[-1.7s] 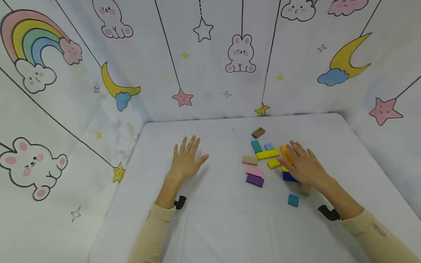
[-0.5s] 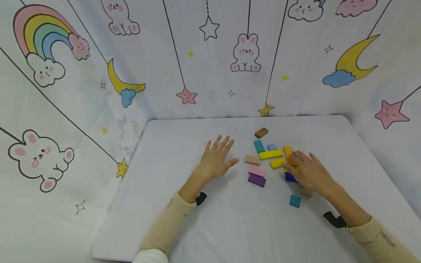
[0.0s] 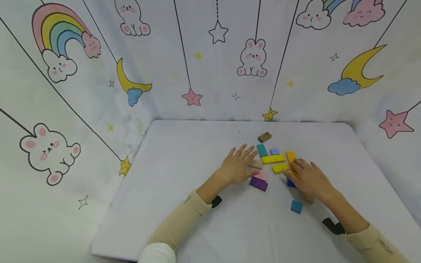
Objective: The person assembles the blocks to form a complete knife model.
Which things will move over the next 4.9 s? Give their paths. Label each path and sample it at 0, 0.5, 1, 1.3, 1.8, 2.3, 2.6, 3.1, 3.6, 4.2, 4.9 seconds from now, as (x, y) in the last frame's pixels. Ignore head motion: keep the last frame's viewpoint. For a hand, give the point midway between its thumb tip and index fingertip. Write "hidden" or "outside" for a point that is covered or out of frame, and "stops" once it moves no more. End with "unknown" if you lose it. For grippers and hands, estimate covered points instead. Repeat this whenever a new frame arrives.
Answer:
long yellow block: (273, 159) (273, 159) (273, 158) (273, 158) (271, 159) (263, 161) (257, 162) (249, 162) (242, 160) (231, 158) (224, 155)
long orange block: (291, 159) (291, 159) (290, 157) (289, 157) (287, 158) (286, 162) (281, 163) (277, 165) (269, 165) (259, 163) (253, 159)
short yellow block: (280, 168) (280, 168) (280, 168) (280, 168) (278, 168) (276, 170) (273, 172) (271, 174) (264, 175) (257, 174) (253, 173)
pink block: (260, 176) hidden hidden hidden hidden (264, 177) (263, 176) (258, 176) (254, 178) (249, 180) (247, 181)
purple block: (259, 184) (259, 184) hidden hidden hidden (263, 182) (260, 181) (257, 185) (253, 189) (251, 192) (251, 192)
light tan wooden block: (255, 164) (254, 163) (252, 162) (252, 162) (250, 162) (242, 162) (237, 162) (229, 161) (223, 160) (211, 161) hidden
left hand: (260, 161) (273, 171) (281, 175) (281, 176) (276, 176) (269, 177) (263, 177) (254, 175) (248, 171) (236, 167) (229, 164)
right hand: (289, 169) (287, 166) (283, 166) (281, 165) (279, 165) (276, 172) (273, 177) (268, 182) (262, 179) (256, 178) (249, 173)

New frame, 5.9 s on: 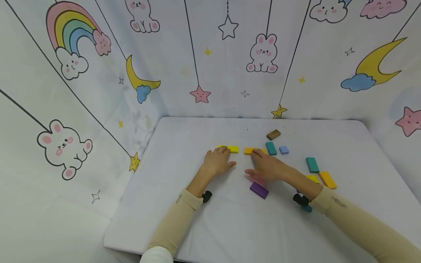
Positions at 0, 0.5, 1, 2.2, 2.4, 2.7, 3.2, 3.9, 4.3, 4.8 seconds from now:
long orange block: (254, 151) (251, 149) (246, 146) stops
short yellow block: (262, 171) (264, 172) (264, 172) (264, 172) (264, 172) (264, 172) (264, 172) (264, 170) (262, 166) (260, 162)
right hand: (250, 163) (247, 160) (242, 156) (238, 152) (238, 152) (243, 153) (260, 168) (271, 178) (268, 175) (267, 169)

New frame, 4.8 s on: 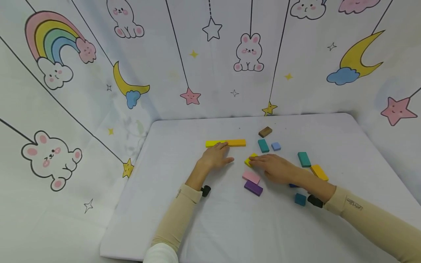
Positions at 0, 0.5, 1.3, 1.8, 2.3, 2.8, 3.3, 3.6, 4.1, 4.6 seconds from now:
short yellow block: (251, 160) (252, 155) (253, 150) (253, 148) (252, 145) stops
right hand: (259, 166) (258, 163) (257, 158) (255, 156) (254, 152) (253, 150) (252, 148) (252, 147) (263, 137) (266, 137)

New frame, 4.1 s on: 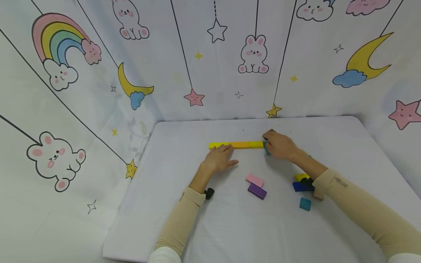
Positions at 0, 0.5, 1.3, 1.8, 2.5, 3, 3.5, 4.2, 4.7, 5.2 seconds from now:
brown block: (269, 134) (269, 133) (269, 134) (269, 135) (269, 137) (270, 140) (270, 142) stops
right hand: (267, 140) (270, 140) (271, 142) (270, 140) (270, 142) (271, 144) (271, 147) stops

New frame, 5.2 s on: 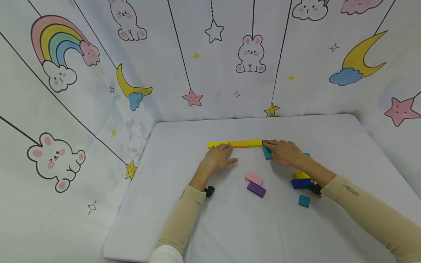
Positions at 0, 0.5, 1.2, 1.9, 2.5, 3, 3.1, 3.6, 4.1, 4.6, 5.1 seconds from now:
teal rectangular block: (267, 153) (267, 153) (267, 153) (268, 151) (274, 151) (279, 150) (279, 150) (283, 149) (284, 147) (283, 145) (282, 143)
small light blue block: hidden hidden hidden (280, 148) (280, 147) (283, 146) (284, 146) (288, 144) (289, 142) stops
right hand: (270, 148) (269, 147) (269, 147) (270, 161) (276, 162) (280, 160) (281, 160) (285, 160) (286, 155) (284, 153) (281, 152)

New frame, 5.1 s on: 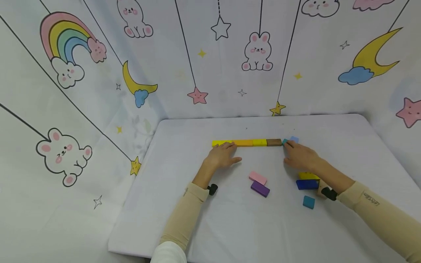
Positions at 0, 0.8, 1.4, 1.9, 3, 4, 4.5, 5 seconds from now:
right hand: (287, 152) (284, 151) (285, 150) (285, 150) (283, 150) (258, 185) (256, 189) (254, 186)

